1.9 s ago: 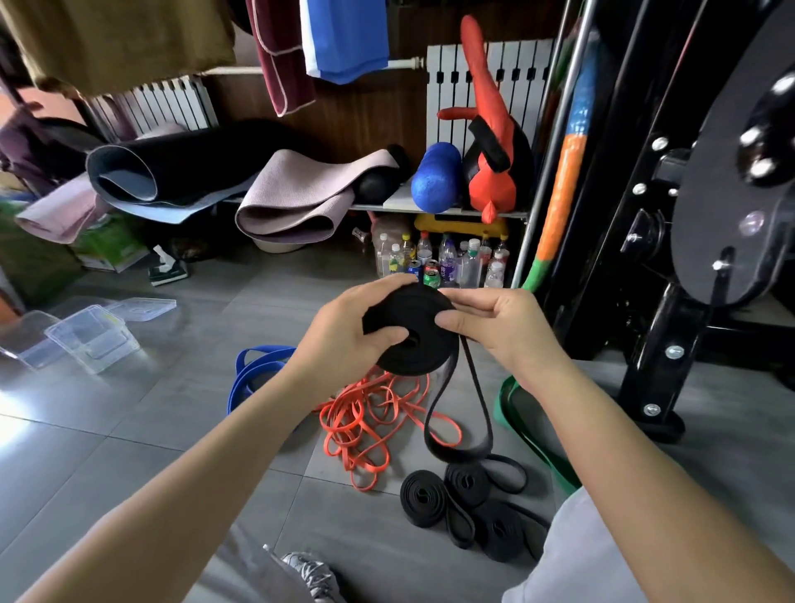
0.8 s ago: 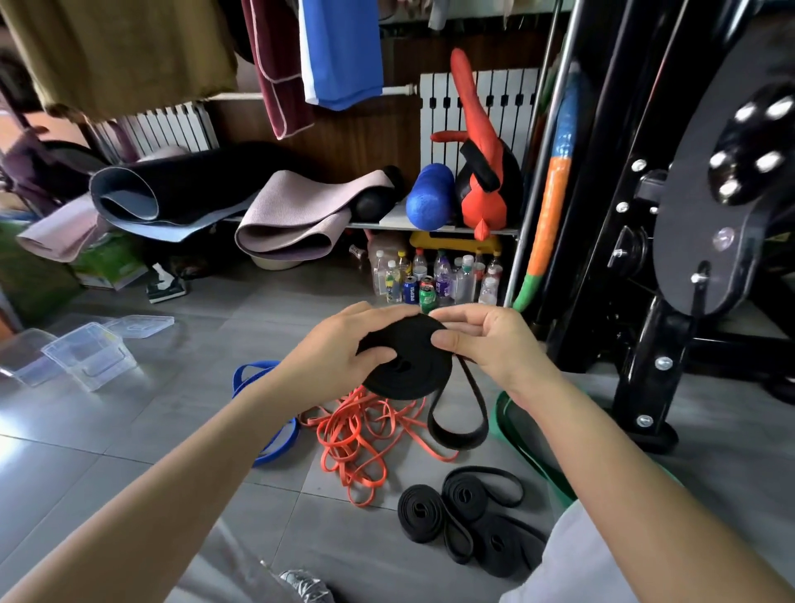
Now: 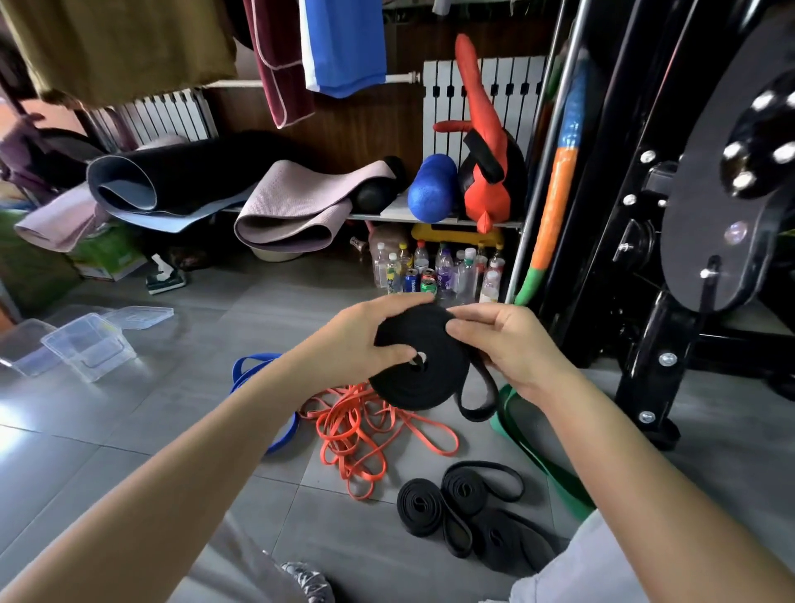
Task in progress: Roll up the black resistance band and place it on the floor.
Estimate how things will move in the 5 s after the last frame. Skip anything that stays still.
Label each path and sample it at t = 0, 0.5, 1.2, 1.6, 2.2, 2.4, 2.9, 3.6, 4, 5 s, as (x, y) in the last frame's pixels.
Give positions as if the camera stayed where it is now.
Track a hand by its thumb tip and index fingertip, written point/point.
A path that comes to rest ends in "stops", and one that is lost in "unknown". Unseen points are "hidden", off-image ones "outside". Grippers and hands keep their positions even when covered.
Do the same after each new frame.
black resistance band: (420, 358) (420, 339) (449, 357) (453, 335) (478, 424) (474, 431) (474, 432) (477, 442) (481, 445) (492, 455)
left hand: (415, 346)/(435, 285) (404, 335)/(396, 284) (436, 355)/(432, 319) (439, 337)/(438, 312) (443, 465)/(436, 469) (454, 475)/(454, 468) (464, 480)/(467, 465) (465, 517)/(487, 476) (472, 505)/(466, 459) (469, 503)/(455, 448)
right hand: (446, 328)/(441, 310) (469, 327)/(460, 303) (459, 355)/(474, 331) (454, 331)/(472, 320) (481, 426)/(496, 423) (478, 433)/(496, 427) (483, 432)/(491, 421) (484, 442)/(494, 431) (485, 446)/(502, 437) (495, 456)/(519, 448)

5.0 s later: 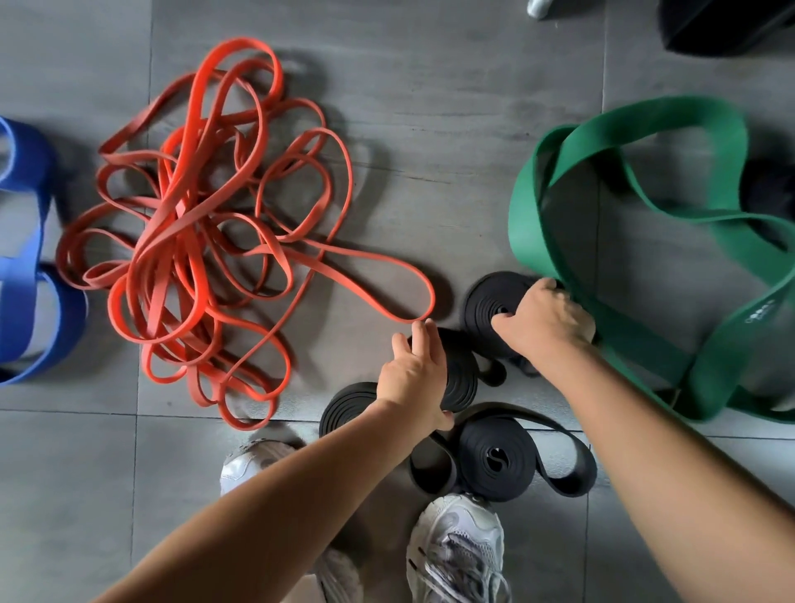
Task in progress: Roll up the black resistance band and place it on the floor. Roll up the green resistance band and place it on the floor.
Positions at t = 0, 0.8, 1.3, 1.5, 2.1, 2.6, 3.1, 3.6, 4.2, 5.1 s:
green resistance band: (652, 242) (652, 242) (691, 245) (794, 247) hidden hidden hidden hidden hidden hidden
left hand: (453, 411)/(425, 311) (463, 407)/(487, 348) (411, 386)/(416, 307) (476, 329)/(467, 191) unknown
right hand: (504, 311)/(552, 289) (597, 334)/(627, 322) (674, 286)/(697, 285) outside unknown

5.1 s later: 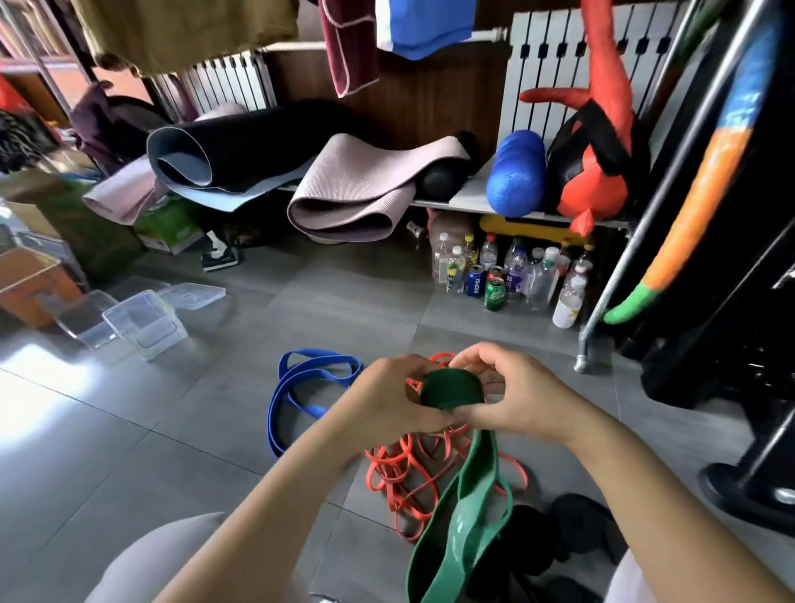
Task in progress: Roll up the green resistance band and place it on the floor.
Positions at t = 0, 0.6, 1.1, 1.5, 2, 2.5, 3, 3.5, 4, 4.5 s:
green resistance band: (451, 390) (442, 361) (439, 399) (418, 353) (423, 372) (422, 365) (434, 381) (436, 424) (432, 387) (438, 397)
left hand: (453, 419)/(449, 381) (429, 370)/(444, 349) (438, 431)/(435, 379) (414, 372)/(419, 343) (419, 390)/(429, 366) (406, 383)/(415, 356) (430, 404)/(421, 358) (426, 453)/(426, 414) (445, 415)/(431, 371) (439, 427)/(432, 376)
right hand: (448, 417)/(446, 370) (435, 401)/(434, 364) (438, 433)/(428, 401) (431, 423)/(429, 375) (424, 402)/(427, 373) (448, 402)/(444, 367) (427, 413)/(426, 373) (430, 453)/(430, 405) (437, 436)/(431, 370) (441, 449)/(438, 380)

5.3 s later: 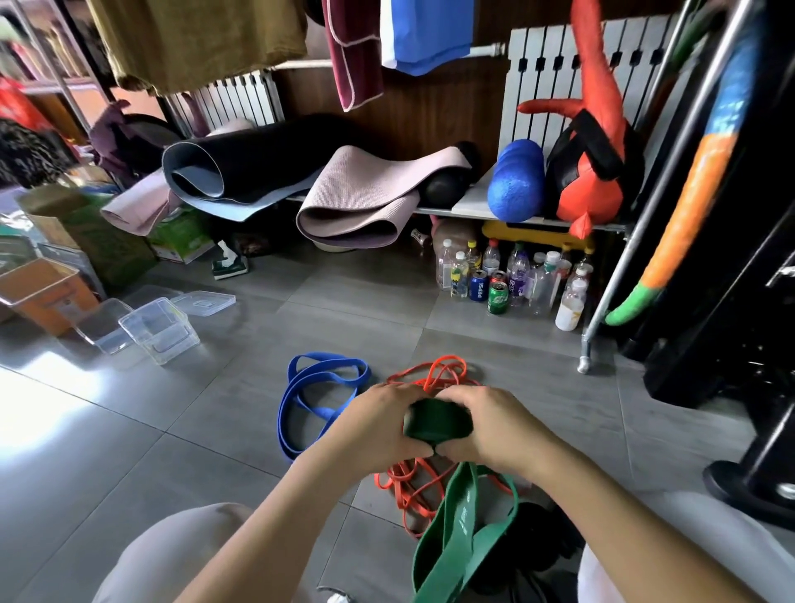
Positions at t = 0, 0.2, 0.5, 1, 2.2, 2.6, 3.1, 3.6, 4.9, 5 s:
green resistance band: (437, 420) (435, 388) (431, 359) (432, 415) (442, 387) (443, 346) (443, 403) (428, 335) (452, 335) (456, 336)
left hand: (433, 438)/(441, 390) (431, 412)/(428, 364) (434, 380)/(429, 342) (436, 436)/(439, 387) (430, 407)/(437, 362) (434, 363)/(442, 334) (444, 425)/(445, 369) (428, 350)/(418, 311) (439, 346)/(441, 316) (446, 348)/(446, 319)
right hand: (441, 444)/(425, 410) (435, 416)/(435, 368) (445, 402)/(437, 354) (444, 443)/(425, 408) (450, 417)/(445, 358) (452, 394)/(456, 337) (451, 430)/(435, 383) (453, 396)/(451, 338) (486, 376)/(480, 322) (488, 372)/(484, 322)

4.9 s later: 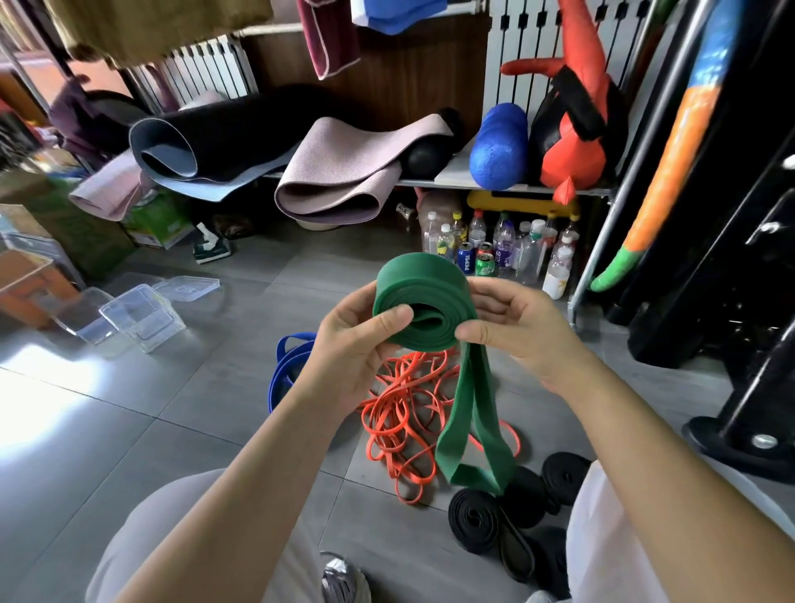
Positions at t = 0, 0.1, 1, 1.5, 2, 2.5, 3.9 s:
green resistance band: (424, 302) (428, 303) (424, 317) (403, 327) (381, 339) (378, 325) (409, 343)
left hand: (410, 315)/(413, 285) (417, 315)/(419, 287) (422, 343)/(413, 290) (402, 350)/(398, 297) (377, 361)/(374, 312) (374, 347)/(370, 293) (413, 362)/(404, 306)
right hand: (458, 342)/(452, 288) (460, 338)/(456, 288) (457, 356)/(449, 296) (455, 364)/(437, 324) (439, 354)/(419, 320) (408, 369)/(407, 319) (430, 380)/(426, 322)

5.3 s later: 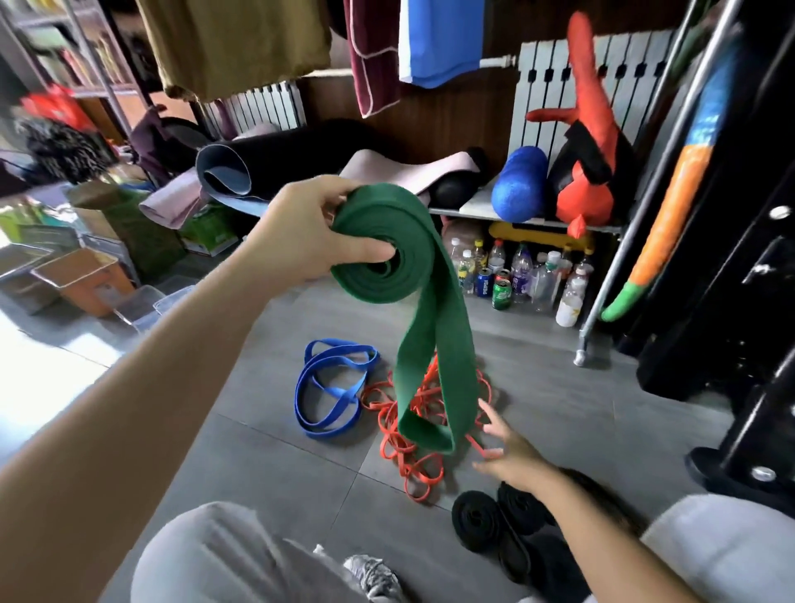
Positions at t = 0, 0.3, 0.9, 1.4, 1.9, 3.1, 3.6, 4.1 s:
green resistance band: (383, 244) (342, 255) (328, 298) (405, 349) (411, 377) (432, 360) (440, 365) (441, 397)
left hand: (391, 252)/(383, 198) (347, 262)/(332, 211) (336, 311)/(330, 264) (407, 359)/(410, 312) (419, 390)/(418, 343) (427, 373)/(433, 324) (442, 380)/(431, 335) (450, 404)/(452, 362)
right hand: (479, 471)/(476, 405) (465, 463)/(472, 454) (533, 451)/(528, 454) (441, 398)/(440, 365) (425, 387)/(423, 343) (469, 419)/(459, 357) (470, 392)/(473, 354) (460, 416)/(461, 354)

